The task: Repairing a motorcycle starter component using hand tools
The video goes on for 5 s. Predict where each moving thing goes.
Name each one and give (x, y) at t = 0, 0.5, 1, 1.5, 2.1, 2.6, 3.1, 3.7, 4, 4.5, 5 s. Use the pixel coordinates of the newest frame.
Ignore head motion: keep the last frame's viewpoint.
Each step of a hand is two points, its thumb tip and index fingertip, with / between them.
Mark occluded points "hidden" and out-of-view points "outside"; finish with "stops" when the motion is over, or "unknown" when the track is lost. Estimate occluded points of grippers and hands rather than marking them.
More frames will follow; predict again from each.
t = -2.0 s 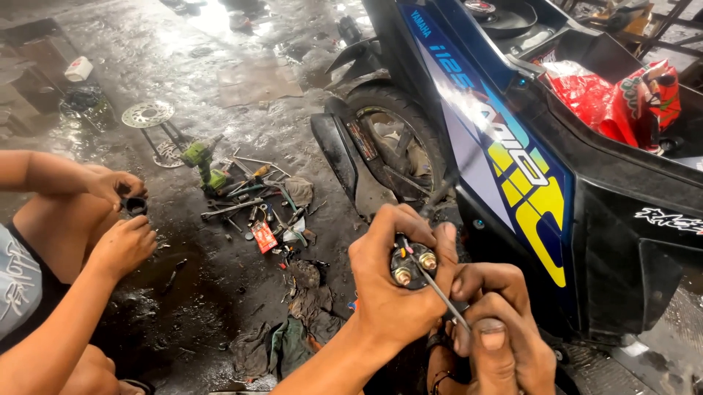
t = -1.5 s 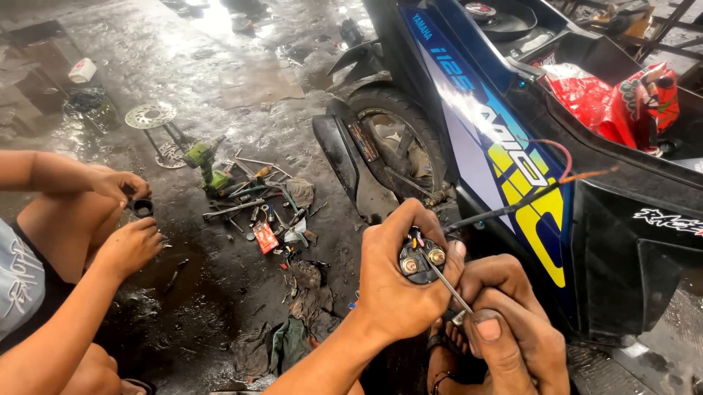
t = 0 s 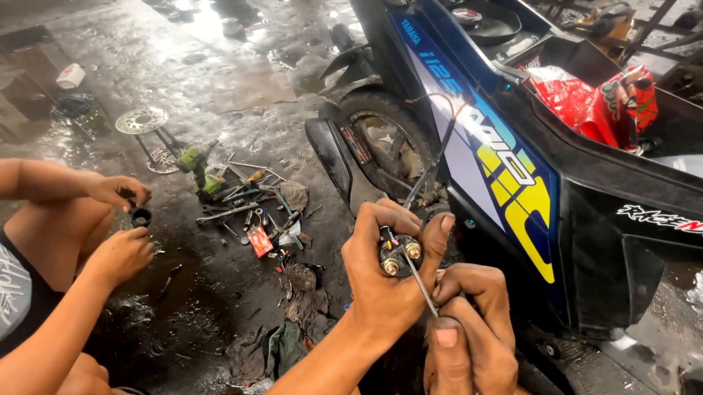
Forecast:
starter relay with two copper terminals and wire lead: (399, 252) (394, 249) (416, 254) (428, 247) (425, 245) (411, 225) (423, 244) (405, 211) (415, 228) (417, 238) (417, 246)
thin metal spoke rod: (423, 289) (420, 284) (453, 280) (460, 275) (461, 290) (454, 279) (446, 281) (451, 285) (451, 287) (449, 289) (442, 279)
left hand: (443, 218)/(410, 232) (436, 214)/(406, 232) (452, 232)/(428, 244) (463, 253)/(445, 250) (457, 281)/(446, 266) (436, 222)/(418, 226) (447, 241)/(429, 239) (445, 226)/(423, 222) (447, 213)/(426, 226) (458, 215)/(431, 231) (455, 216)/(427, 234)
right hand: (451, 325)/(432, 335) (456, 308)/(434, 346) (485, 295)/(463, 336) (482, 295)/(462, 322) (491, 295)/(471, 346) (476, 293)/(448, 331) (455, 302)/(451, 341) (455, 297)/(446, 321) (455, 298)/(449, 325) (452, 301)/(445, 327) (454, 310)/(437, 324)

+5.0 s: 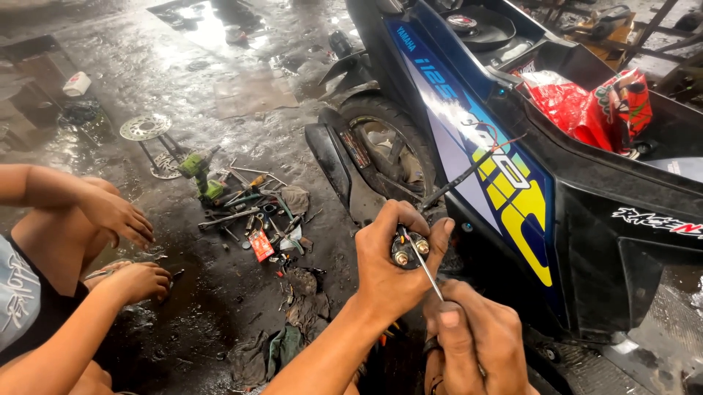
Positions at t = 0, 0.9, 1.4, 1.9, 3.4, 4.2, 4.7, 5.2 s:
starter relay with two copper terminals and wire lead: (409, 249) (411, 252) (407, 255) (409, 264) (427, 267) (424, 276) (427, 284) (433, 292)
thin metal spoke rod: (433, 282) (442, 268) (434, 286) (433, 291) (448, 289) (448, 288) (448, 300) (453, 306)
left hand: (445, 220)/(418, 238) (448, 228)/(414, 234) (443, 220)/(422, 230) (446, 229)/(417, 244) (466, 251)/(450, 222) (452, 242)/(436, 261) (449, 245)/(437, 263) (466, 262)/(447, 272)
right hand: (443, 313)/(429, 326) (461, 299)/(439, 283) (441, 302)/(427, 271) (446, 306)/(438, 288) (462, 306)/(454, 291) (460, 314)/(445, 305) (463, 315)/(450, 309) (467, 316)/(452, 308)

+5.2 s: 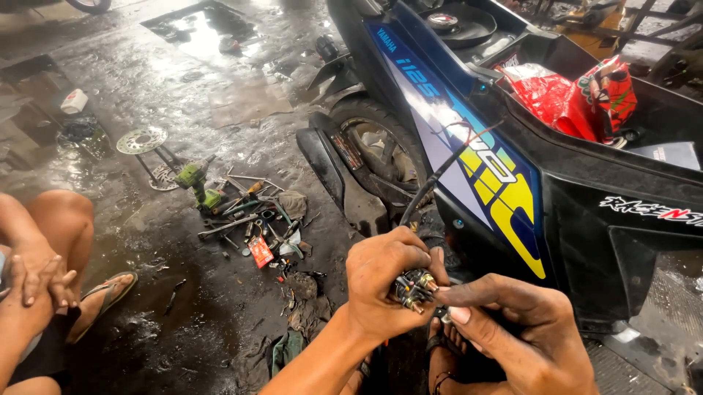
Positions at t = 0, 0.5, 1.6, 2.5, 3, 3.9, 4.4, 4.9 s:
starter relay with two copper terminals and wire lead: (414, 289) (413, 294) (398, 280) (375, 279) (389, 298) (392, 282) stops
thin metal spoke rod: (438, 302) hidden (424, 298) (413, 297) (418, 316) (414, 294) (413, 290) (419, 295)
left hand: (445, 257)/(427, 269) (439, 268)/(425, 278) (424, 248)/(408, 262) (414, 238)/(385, 260) (414, 237)/(396, 263) (405, 231)/(392, 260) (418, 252)/(399, 273) (412, 292)/(401, 278)
right hand: (452, 311)/(438, 304) (454, 320)/(442, 312) (435, 318)/(426, 308) (433, 316)/(431, 303) (435, 336)/(425, 318) (425, 311)/(416, 301) (427, 302)/(426, 304) (431, 306)/(427, 307)

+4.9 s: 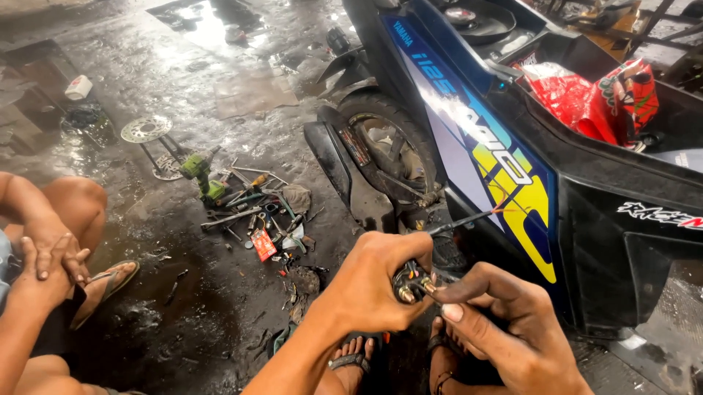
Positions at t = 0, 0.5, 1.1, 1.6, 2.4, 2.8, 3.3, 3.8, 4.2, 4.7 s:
starter relay with two copper terminals and wire lead: (412, 282) (407, 230) (393, 246) (409, 241) (436, 244) (457, 241) (397, 202) (411, 206) stops
thin metal spoke rod: (433, 296) (485, 268) (513, 308) (528, 299) hidden hidden hidden (520, 250) (511, 221) (514, 224)
left hand: (428, 293)/(416, 278) (448, 228)/(414, 226) (441, 244)/(410, 240) (448, 241)/(431, 226) (461, 264)/(456, 225) (447, 223)/(457, 215) (407, 198)/(416, 179) (413, 197)/(426, 179) (408, 197)/(425, 179) (406, 198)/(418, 181)
right hand: (446, 308)/(441, 308) (491, 282)/(473, 263) (504, 313)/(496, 295) (518, 286)/(486, 256) (555, 259)/(539, 238) (521, 249)/(512, 216) (516, 224)/(505, 198) (482, 217)/(475, 184) (484, 213)/(490, 191) (482, 211)/(469, 192)

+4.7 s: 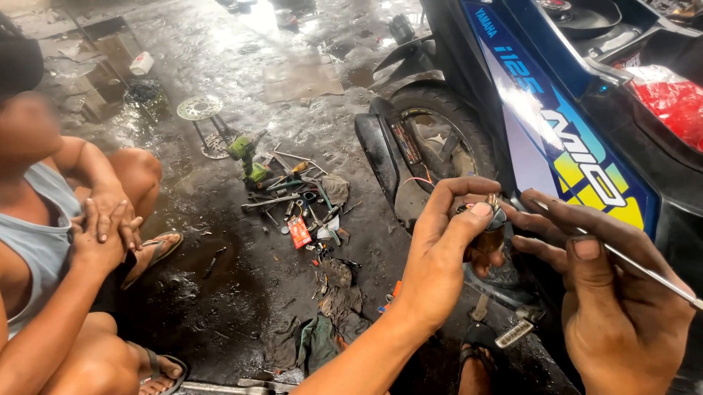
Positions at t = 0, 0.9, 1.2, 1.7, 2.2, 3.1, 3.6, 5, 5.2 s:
starter relay with two copper terminals and wire lead: (483, 219) (479, 229) (488, 235) (486, 239) (488, 239) (487, 241) (486, 241) (490, 240) (491, 237)
thin metal spoke rod: (626, 259) (622, 274) (625, 281) (619, 291) (618, 288) (605, 303) (605, 298) (599, 302) (604, 292)
left hand: (483, 211)/(496, 191) (494, 257)/(507, 215) (495, 263)/(516, 223) (513, 261)/(519, 224) (517, 261)/(521, 227) (526, 260)/(517, 231) (517, 257)/(517, 232) stops
right hand: (585, 238)/(564, 212) (547, 245)/(558, 233) (543, 255)/(558, 253) (540, 258)/(553, 256) (540, 257)/(549, 256) (530, 258)/(538, 263) (538, 254)/(544, 261) (526, 260)/(530, 274) (525, 256)/(531, 265)

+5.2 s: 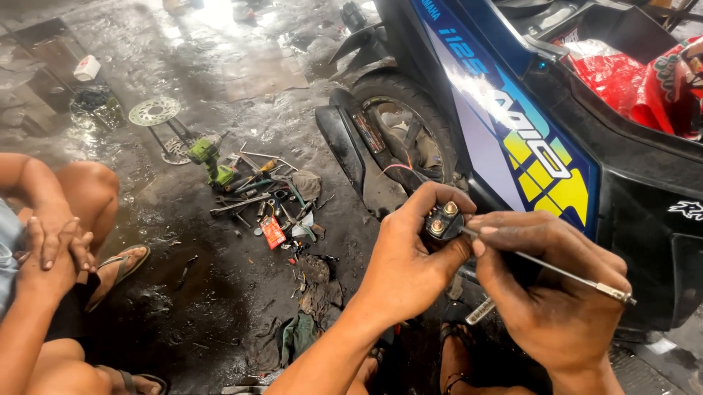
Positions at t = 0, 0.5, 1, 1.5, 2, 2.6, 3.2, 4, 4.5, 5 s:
starter relay with two copper terminals and wire lead: (444, 222) (450, 224) (448, 219) (448, 220) (443, 230) (440, 225) (440, 221) (446, 219) (443, 204) (441, 219)
thin metal spoke rod: (547, 266) (562, 263) (568, 263) (581, 265) (560, 272) (538, 285) (560, 268) (551, 276) (540, 274) (526, 284)
left hand: (473, 240)/(469, 216) (484, 239)/(469, 212) (483, 237)/(466, 189) (489, 232)/(468, 198) (479, 248)/(473, 209) (460, 239)/(469, 201) (447, 231)/(451, 182) (440, 224)/(470, 180) (435, 217)/(446, 169) (460, 231)/(434, 202)
right hand: (475, 237)/(480, 246) (488, 233)/(496, 239) (498, 229)/(507, 233) (510, 230)/(528, 235) (490, 246)/(503, 246) (467, 253)/(477, 256) (497, 238)/(520, 244) (489, 237)/(507, 246) (485, 234)/(497, 246) (474, 241)/(480, 255)

